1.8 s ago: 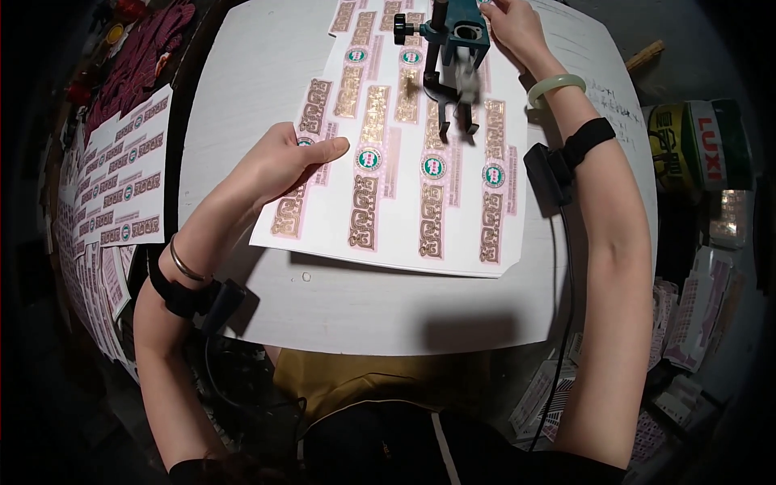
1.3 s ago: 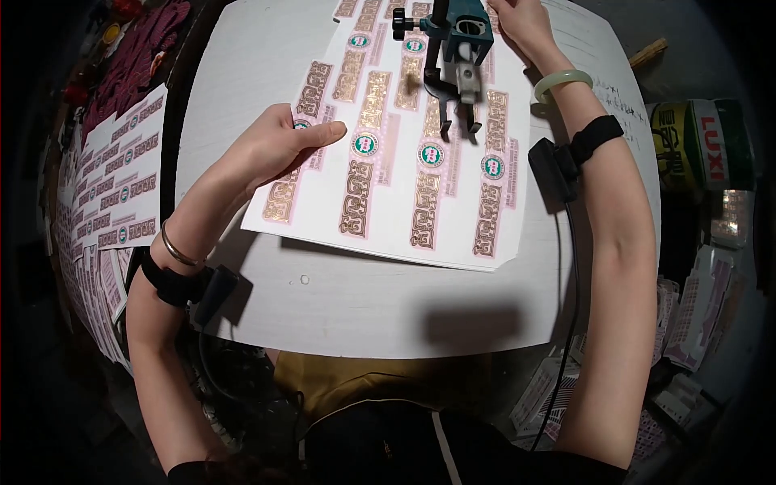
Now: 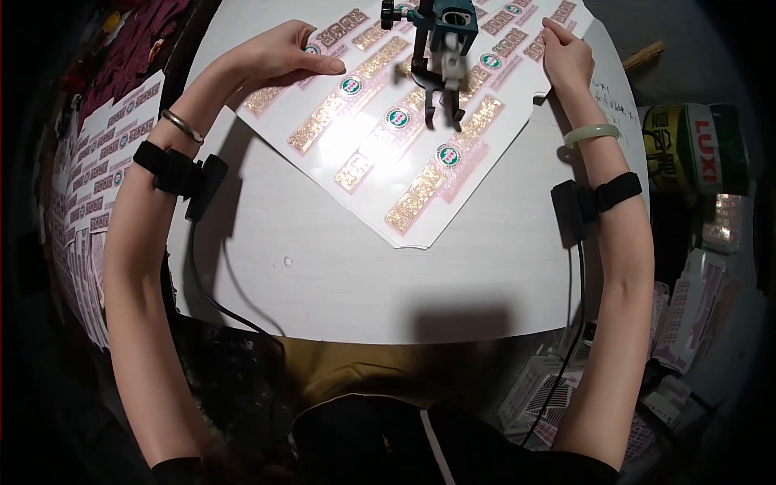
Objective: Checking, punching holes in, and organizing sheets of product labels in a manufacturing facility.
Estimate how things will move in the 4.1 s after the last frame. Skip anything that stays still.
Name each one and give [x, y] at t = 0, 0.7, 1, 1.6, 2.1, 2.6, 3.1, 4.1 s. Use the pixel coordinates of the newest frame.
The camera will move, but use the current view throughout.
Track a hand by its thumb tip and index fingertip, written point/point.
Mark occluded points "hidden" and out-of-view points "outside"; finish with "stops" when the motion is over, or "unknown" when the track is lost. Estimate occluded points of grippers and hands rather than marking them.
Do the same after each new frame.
stack of pink and gold label sheets: [406, 87] [431, 79] [438, 81] [443, 74] [412, 68] [399, 62] [394, 49] [401, 42]
left hand: [343, 71]/[321, 69] [359, 49]/[351, 33] [375, 44]/[360, 24] [373, 31]/[363, 15] [353, 46]/[336, 36] [340, 43]/[323, 45] [341, 35]/[325, 35] [350, 28]/[326, 37]
right hand: [547, 31]/[545, 23] [574, 68]/[570, 60] [579, 81]/[577, 72] [586, 88]/[583, 77] [553, 33]/[549, 27] [539, 11]/[536, 10] [535, 4]/[529, 2] unknown

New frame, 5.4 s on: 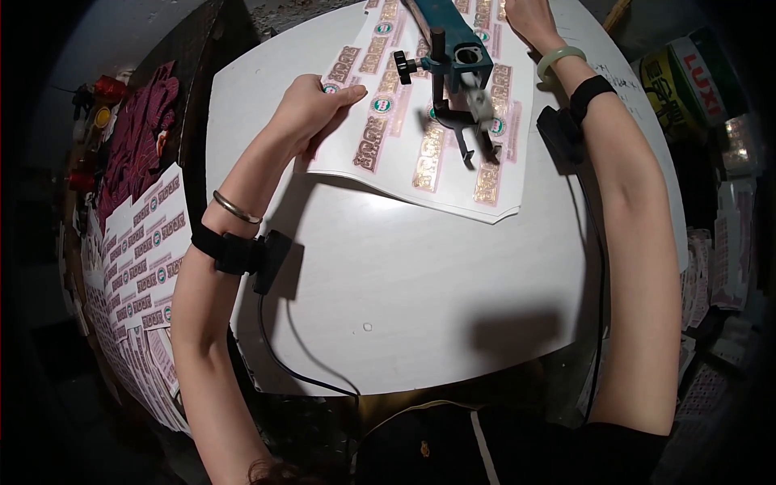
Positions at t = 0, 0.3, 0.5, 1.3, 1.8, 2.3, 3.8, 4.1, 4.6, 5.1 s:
stack of pink and gold label sheets: [406, 91] [414, 85] [418, 83] [415, 83] [410, 77] [409, 73] [414, 68] [416, 50] [320, 126] [287, 205]
narrow strip of label sheets: hidden hidden hidden hidden hidden hidden hidden hidden [598, 95] [684, 174]
left hand: [363, 92]/[344, 108] [371, 81]/[354, 96] [378, 75]/[355, 89] [380, 69]/[362, 87] [379, 62]/[362, 79] [381, 57]/[366, 77] [390, 41]/[369, 57] [391, 38]/[372, 53] [258, 151]/[255, 143] [247, 258]/[217, 231]
right hand: outside outside outside outside outside outside outside outside [658, 12]/[651, 3] unknown

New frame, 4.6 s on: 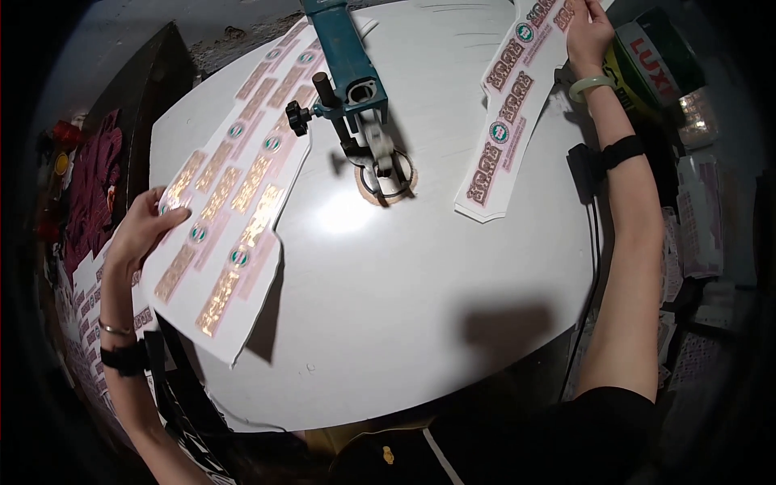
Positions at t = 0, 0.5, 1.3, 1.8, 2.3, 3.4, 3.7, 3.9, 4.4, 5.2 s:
stack of pink and gold label sheets: [236, 182] [219, 263] [241, 386] [241, 386] [241, 386] [299, 271] [238, 290] outside [146, 447] hidden
narrow strip of label sheets: [515, 97] [615, 163] [583, 414] [561, 445] [180, 282] [273, 215] [214, 232] [116, 464] [141, 453] hidden
stack of pink and gold label sheets: [97, 291] [97, 291] [97, 291] [97, 291] [97, 291] [97, 291] [97, 291] [97, 291] [134, 300] hidden
left hand: [187, 213]/[184, 204] [196, 315]/[165, 293] [402, 436]/[419, 463] [442, 461]/[397, 461] [253, 385]/[249, 378] [299, 360]/[264, 328] [233, 411]/[206, 383] outside/[151, 467] [177, 470]/[166, 463] [325, 116]/[330, 75]
right hand: outside [726, 119]/[727, 99] [705, 342]/[715, 320] [712, 376]/[727, 354] [173, 118]/[175, 98] [330, 117]/[352, 76] [313, 78]/[337, 72] [252, 121]/[275, 131] [169, 273]/[165, 266] [716, 281]/[720, 225]

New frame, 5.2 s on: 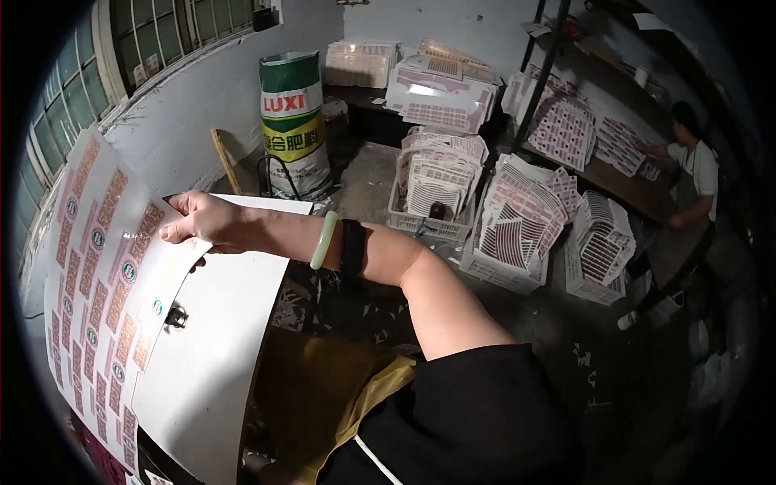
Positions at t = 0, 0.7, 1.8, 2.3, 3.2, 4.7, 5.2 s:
stack of pink and gold label sheets: [107, 297] [145, 288] [204, 372] [141, 404] [122, 350] [128, 371] [124, 378]
left hand: [166, 326]/[156, 310] [173, 294]/[163, 276] [217, 452]/[199, 446] [138, 436]/[129, 427] [174, 398]/[165, 397] [132, 387]/[117, 374] [153, 401]/[134, 388]
right hand: [164, 238]/[155, 236] [207, 223]/[195, 213] [260, 261]/[249, 248] [171, 275]/[125, 248] [174, 292]/[165, 282] [145, 289]/[141, 288] [142, 305]/[139, 302]

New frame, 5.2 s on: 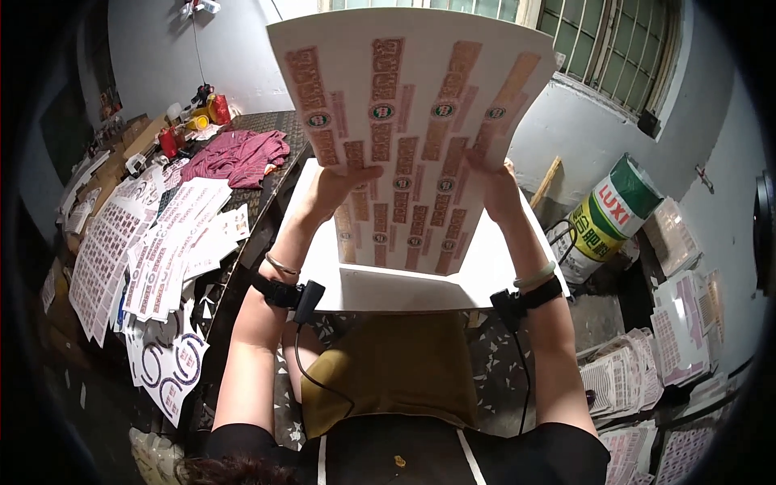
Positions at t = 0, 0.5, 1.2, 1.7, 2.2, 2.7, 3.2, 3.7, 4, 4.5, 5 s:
stack of pink and gold label sheets: [410, 145] [416, 138] [414, 145] [416, 226] [406, 279] [402, 280] [407, 279] [406, 280] [405, 280] [405, 280] [410, 272]
left hand: [376, 173]/[375, 153] [382, 160]/[378, 142] [383, 176]/[380, 168] [379, 204]/[383, 213] [382, 238]/[387, 250] [377, 242]/[380, 253] [379, 242]/[384, 255] [380, 243]/[386, 254] [379, 242]/[386, 254] [381, 240]/[384, 255] [385, 235]/[383, 252]
right hand: [468, 154]/[460, 148] [470, 154]/[465, 145] [470, 159]/[463, 153] [482, 167]/[482, 163] [457, 234]/[461, 235] [454, 233]/[459, 237] [456, 232]/[459, 237] [458, 230]/[460, 235] [457, 231]/[461, 237] [456, 232]/[465, 238] [460, 230]/[467, 232]

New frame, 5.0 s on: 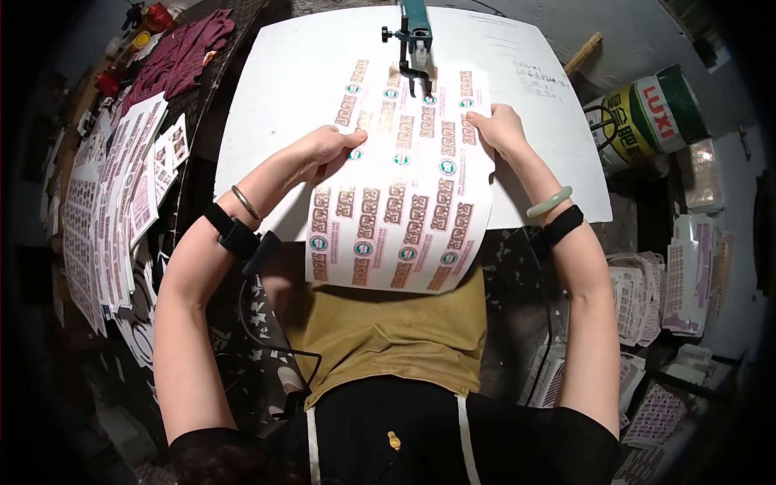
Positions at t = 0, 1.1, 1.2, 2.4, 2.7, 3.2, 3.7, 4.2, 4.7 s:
stack of pink and gold label sheets: [403, 176] [404, 168] [403, 168] [405, 156] stops
left hand: [364, 133]/[364, 153] [368, 123]/[349, 140] [369, 123]/[348, 139] [371, 108]/[351, 124] [372, 105]/[352, 122] [365, 108]/[347, 123] [372, 105]/[350, 123] [373, 108]/[352, 121] [374, 100]/[350, 113]
right hand: [469, 117]/[478, 119] [467, 101]/[481, 103] [467, 100]/[481, 102] [465, 85]/[480, 88] [467, 84]/[482, 87] [460, 80]/[475, 85] [465, 80]/[480, 85] stops

